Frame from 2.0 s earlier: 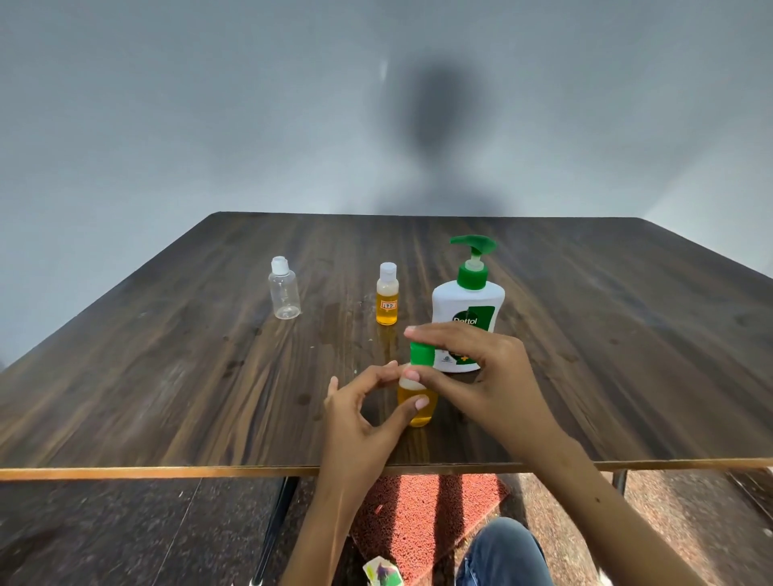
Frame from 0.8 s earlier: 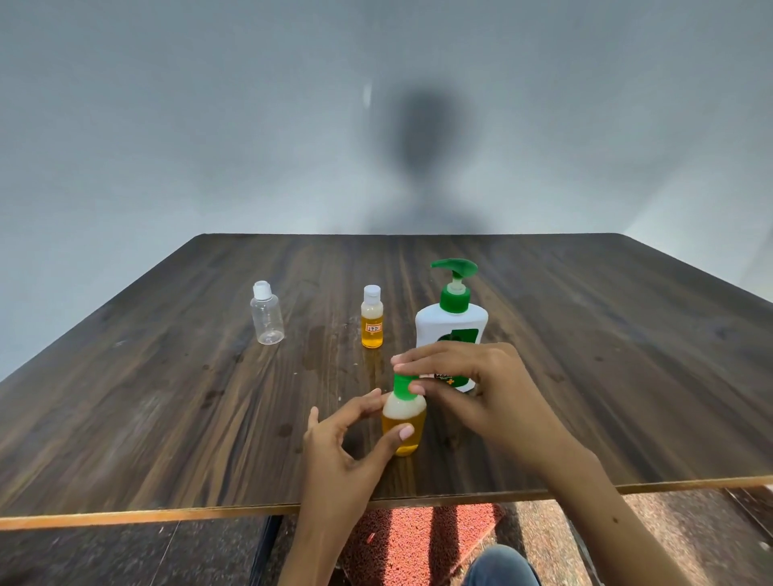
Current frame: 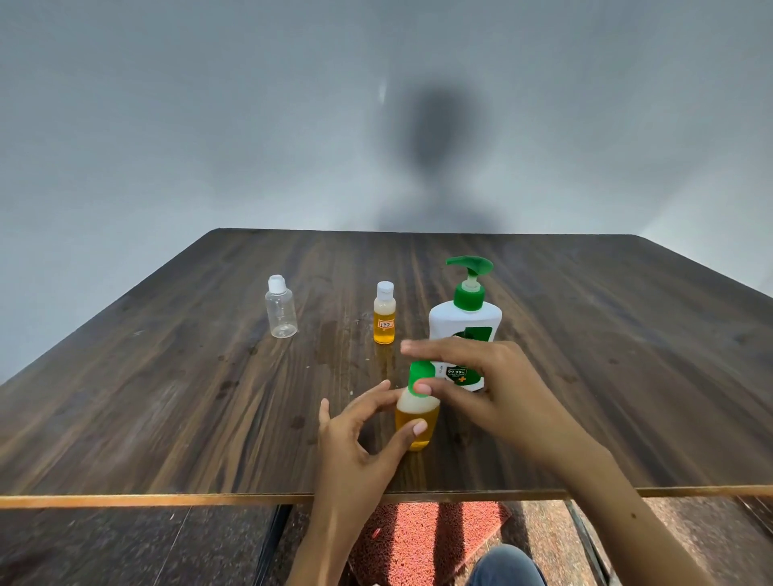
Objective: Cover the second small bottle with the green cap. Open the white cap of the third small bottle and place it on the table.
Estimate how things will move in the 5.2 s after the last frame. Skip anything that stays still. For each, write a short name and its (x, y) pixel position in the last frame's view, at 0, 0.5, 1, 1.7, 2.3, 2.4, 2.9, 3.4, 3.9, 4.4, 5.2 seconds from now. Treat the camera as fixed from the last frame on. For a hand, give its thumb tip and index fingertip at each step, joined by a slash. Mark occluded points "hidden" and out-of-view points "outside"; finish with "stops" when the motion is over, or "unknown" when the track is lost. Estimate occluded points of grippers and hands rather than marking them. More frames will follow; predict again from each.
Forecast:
small bottle of amber liquid: (417, 419) (419, 419) (417, 422) (415, 422) (419, 420) (418, 419) (343, 346) (343, 317) stops
green bottle cap: (422, 373) (423, 378) (422, 374) (420, 382) (423, 382) (422, 380) (342, 310) (343, 285) stops
small clear plastic bottle: (281, 313) (281, 313) (281, 313) (281, 313) (281, 313) (281, 313) (281, 313) (281, 313) (281, 312) (312, 351) (392, 397)
white bottle cap: (277, 284) (277, 284) (277, 284) (277, 284) (277, 284) (277, 284) (277, 284) (277, 284) (277, 285) (306, 318) (390, 361)
left hand: (431, 423)/(416, 377) (442, 413)/(428, 371) (441, 413)/(429, 370) (437, 413)/(427, 371) (434, 413)/(414, 375) (441, 409)/(415, 375) (357, 337)/(334, 318) (357, 308)/(330, 290) (306, 313)/(253, 283) (332, 356)/(310, 329) (418, 405)/(401, 365)
right hand: (411, 382)/(400, 348) (419, 382)/(410, 358) (411, 384)/(411, 355) (419, 382)/(393, 356) (418, 389)/(407, 362) (416, 386)/(405, 361) (420, 377)/(411, 347) (404, 389)/(395, 362) (377, 400)/(369, 381) (399, 393)/(388, 379) (385, 370)/(380, 354)

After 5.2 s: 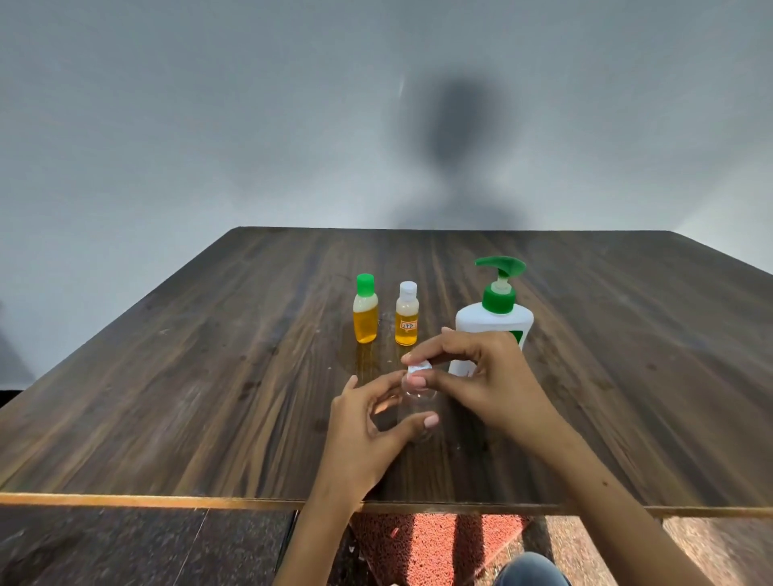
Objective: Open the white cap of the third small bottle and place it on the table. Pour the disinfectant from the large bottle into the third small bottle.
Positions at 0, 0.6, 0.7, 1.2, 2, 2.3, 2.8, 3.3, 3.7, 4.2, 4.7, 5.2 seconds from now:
small clear plastic bottle: (419, 405) (420, 409) (421, 408) (420, 408) (420, 408) (420, 408) (421, 403) (427, 403) (427, 385) (443, 291) (441, 291) (436, 292)
white bottle cap: (419, 369) (419, 369) (420, 370) (420, 368) (421, 366) (421, 366) (503, 355) (547, 408) stops
left hand: (446, 413)/(428, 371) (447, 409)/(426, 366) (455, 415)/(430, 366) (443, 412)/(420, 366) (447, 414)/(422, 375) (446, 415)/(418, 384) (434, 419)/(419, 383) (439, 424)/(421, 391) (446, 401)/(424, 361) (464, 315)/(442, 275) (463, 311)/(443, 273) (457, 308)/(440, 273)
right hand: (411, 376)/(406, 359) (412, 375)/(404, 345) (414, 378)/(404, 358) (405, 382)/(398, 351) (401, 381)/(406, 333) (405, 386)/(392, 340) (484, 367)/(503, 345) (529, 418)/(557, 401) (547, 314)/(555, 296) (498, 264)/(484, 229) (477, 273)/(474, 237) (466, 268)/(472, 247)

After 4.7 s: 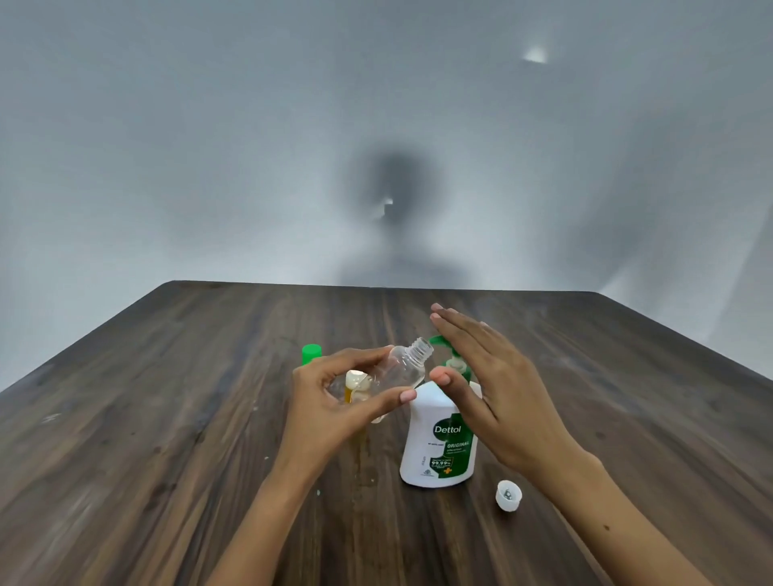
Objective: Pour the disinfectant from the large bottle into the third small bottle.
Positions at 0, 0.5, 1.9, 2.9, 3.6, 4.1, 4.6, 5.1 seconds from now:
right hand: (433, 360)/(427, 312) (421, 352)/(425, 322) (416, 360)/(428, 327) (425, 358)/(430, 327) (421, 350)/(426, 329) (412, 363)/(426, 331) (416, 359)/(428, 328) (420, 356)/(428, 329)

